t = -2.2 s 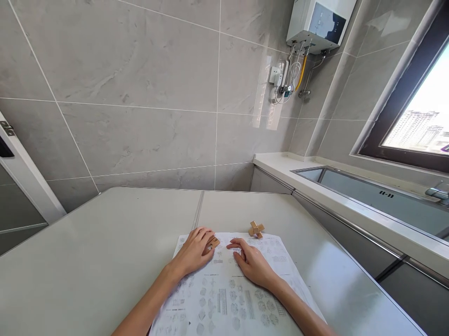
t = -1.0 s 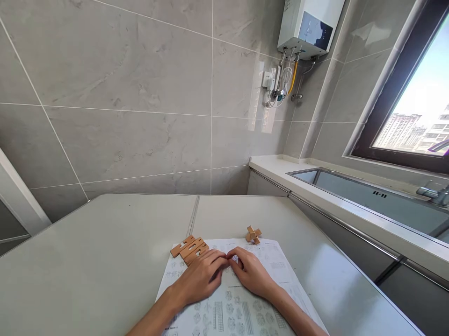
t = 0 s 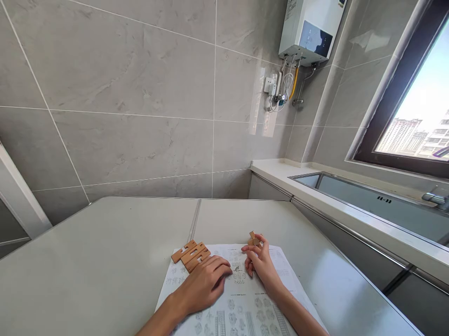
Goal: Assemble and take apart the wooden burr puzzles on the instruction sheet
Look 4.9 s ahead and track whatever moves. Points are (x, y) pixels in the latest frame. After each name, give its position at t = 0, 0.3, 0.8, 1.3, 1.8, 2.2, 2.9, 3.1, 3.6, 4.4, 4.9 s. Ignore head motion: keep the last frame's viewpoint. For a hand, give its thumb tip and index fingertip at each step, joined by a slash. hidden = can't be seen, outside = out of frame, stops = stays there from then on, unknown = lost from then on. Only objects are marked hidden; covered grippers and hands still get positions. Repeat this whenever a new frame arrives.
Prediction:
light wooden block burr puzzle: (254, 240) (251, 240) (230, 251) (223, 265) (223, 267) (222, 263) (223, 262) (222, 262) (222, 260) (220, 265) (223, 265)
left hand: (222, 279)/(236, 277) (223, 279)/(235, 278) (229, 272)/(224, 252) (233, 283)/(229, 250) (233, 284)/(228, 254) (233, 273)/(225, 252) (233, 278)/(226, 250) (231, 278)/(225, 250) (225, 276)/(222, 253) (228, 278)/(223, 256) (230, 277)/(226, 264)
right hand: (245, 248)/(253, 238) (245, 249)/(251, 239) (240, 249)/(237, 259) (235, 266)/(232, 264) (227, 272)/(229, 265) (227, 270)/(227, 259) (227, 264)/(225, 264) (227, 262)/(224, 265) (234, 255)/(229, 261) (230, 263)/(224, 261) (232, 260)/(226, 259)

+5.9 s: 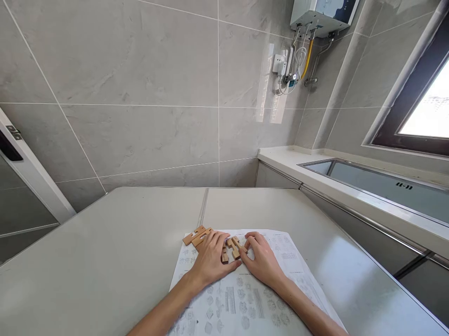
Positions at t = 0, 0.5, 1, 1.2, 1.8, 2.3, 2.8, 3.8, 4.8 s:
light wooden block burr puzzle: (231, 248) (226, 252) (218, 250) stops
flat slotted wooden puzzle piece: (194, 235) (194, 235) (194, 235) (194, 235) (194, 235) (194, 235) (194, 235) (198, 238) (205, 234)
left hand: (239, 260)/(233, 240) (232, 258)/(234, 245) (226, 255)/(228, 232) (207, 227)/(207, 217) (197, 219)/(195, 218) (200, 222)/(198, 221) (202, 225)/(202, 224) (208, 231)/(201, 237) (213, 241)/(205, 232)
right hand: (242, 248)/(246, 251) (235, 258)/(231, 259) (239, 253)/(236, 253) (241, 251)/(237, 252) (243, 251)/(237, 254) (243, 252)/(238, 255) stops

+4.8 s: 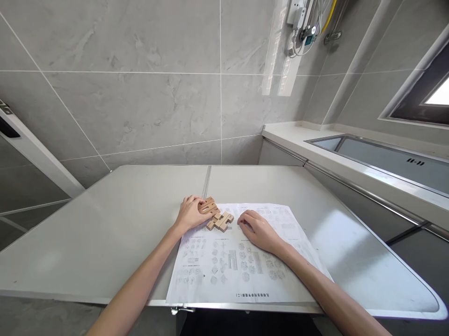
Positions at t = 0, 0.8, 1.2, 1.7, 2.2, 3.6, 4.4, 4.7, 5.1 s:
flat slotted wooden puzzle piece: (210, 209) (207, 206) (208, 206) (208, 206) (207, 206) (247, 200) (256, 204) (252, 212) (260, 208)
flat slotted wooden puzzle piece: (208, 205) (204, 203) (205, 203) (206, 200) (204, 202) (247, 193) (236, 222) stops
flat slotted wooden puzzle piece: (206, 203) (201, 199) (200, 193) (202, 184) (203, 192) (265, 175) (250, 182) (246, 182) (253, 181)
left hand: (214, 213)/(206, 205) (207, 209)/(205, 207) (206, 205)/(203, 210) (207, 201)/(204, 209) (208, 205)/(199, 211) (252, 200)/(248, 206) (239, 195)/(243, 198) stops
right hand: (243, 223)/(239, 227) (243, 223)/(239, 226) (243, 221)/(239, 224) (242, 219)/(238, 223) (242, 221)/(238, 224) (247, 203)/(249, 214) (254, 205)/(260, 209) (250, 211)/(248, 208) (260, 194)/(252, 205)

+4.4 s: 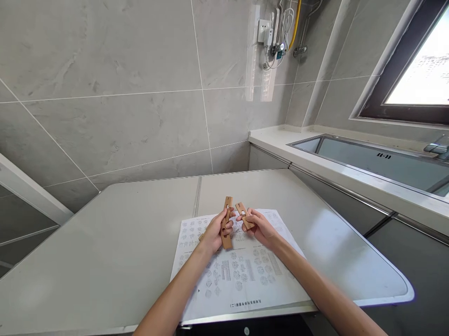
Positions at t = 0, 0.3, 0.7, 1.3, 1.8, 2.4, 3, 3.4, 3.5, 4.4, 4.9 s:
flat slotted wooden puzzle piece: (244, 216) (241, 224) (248, 219) (252, 214) (252, 215) (241, 230) (251, 215) (259, 209) (257, 209) (252, 217) (247, 224)
flat slotted wooden puzzle piece: (226, 236) (226, 236) (227, 235) (230, 244) (231, 242) (226, 233) (238, 217) (247, 204) (244, 207) (233, 206) (237, 210)
flat slotted wooden puzzle piece: (227, 206) (224, 205) (225, 206) (242, 211) (238, 208) (221, 201) (230, 206) (240, 215) (235, 213) (221, 206) (228, 207)
left hand: (229, 208)/(233, 210) (225, 208)/(229, 207) (228, 208)/(231, 209) (240, 215)/(242, 218) (237, 214)/(239, 217) (223, 207)/(224, 206) (226, 205)/(226, 221) (241, 216)/(239, 216) (238, 214)/(237, 213) (232, 209)/(235, 209) (237, 215)/(243, 207)
right hand: (243, 217)/(250, 219) (240, 223)/(238, 220) (247, 206)/(242, 216) (252, 204)/(242, 204) (251, 204)/(249, 215) (232, 242)/(239, 240) (244, 217)/(255, 225) (252, 207)/(262, 219) (250, 209)/(261, 220) (248, 208)/(245, 215) (244, 213)/(248, 227)

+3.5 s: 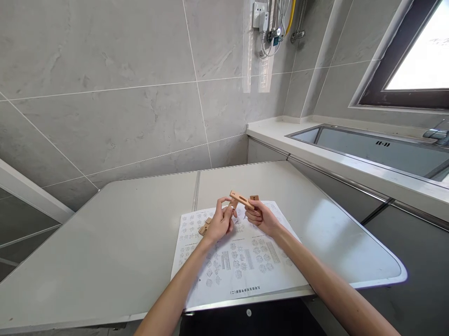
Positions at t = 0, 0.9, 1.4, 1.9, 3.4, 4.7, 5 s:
flat slotted wooden puzzle piece: (254, 201) (249, 209) (245, 216) (245, 217) (237, 206) (242, 197) (243, 195)
flat slotted wooden puzzle piece: (241, 200) (231, 199) (235, 203) (237, 207) (238, 206) (243, 201) (245, 198)
flat slotted wooden puzzle piece: (232, 205) (219, 200) (225, 200) (230, 202) hidden (227, 201) (228, 201)
left hand: (235, 207)/(235, 205) (229, 202)/(233, 202) (235, 208)/(240, 199) (236, 211)/(241, 201) (239, 211)/(244, 201) (232, 209)/(232, 199) (230, 204)/(232, 203)
right hand: (247, 201)/(258, 212) (246, 200)/(242, 208) (241, 206)/(246, 219) (240, 207)/(243, 219) (241, 206)/(245, 219) (244, 204)/(241, 212) (246, 200)/(243, 209)

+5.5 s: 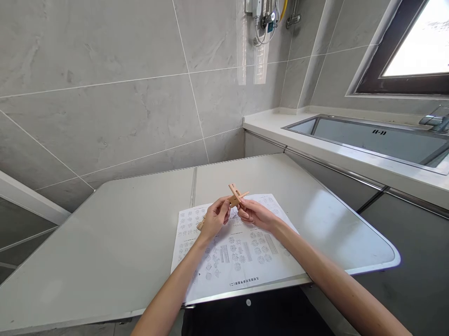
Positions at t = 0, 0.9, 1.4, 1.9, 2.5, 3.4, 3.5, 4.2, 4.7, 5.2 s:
flat slotted wooden puzzle piece: (236, 194) (234, 199) (235, 202) (235, 205) (239, 205) (236, 209) (236, 209) (249, 193) (262, 190) (265, 190)
flat slotted wooden puzzle piece: (240, 197) (241, 203) (242, 208) (233, 211) (236, 210) (231, 211) (232, 211) (250, 193) (266, 189) (269, 190)
flat slotted wooden puzzle piece: (232, 201) (234, 203) (233, 209) (241, 213) (243, 209) (240, 210) (240, 210) (248, 192) (262, 188) (264, 188)
left hand: (229, 201)/(235, 200) (228, 200)/(233, 199) (226, 200)/(227, 213) (234, 204)/(233, 212) (238, 207)/(236, 214) (236, 206)/(230, 213) (234, 205)/(230, 212) (237, 204)/(237, 204) (241, 207)/(241, 209) (246, 211)/(245, 212)
right hand: (240, 199)/(241, 210) (239, 208)/(241, 218) (239, 215)/(242, 224) (240, 223)/(243, 231) (242, 220)/(244, 229) (235, 225)/(237, 236) (234, 225)/(236, 237) (242, 196)/(241, 205) (255, 186)/(257, 194) (258, 186)/(261, 194)

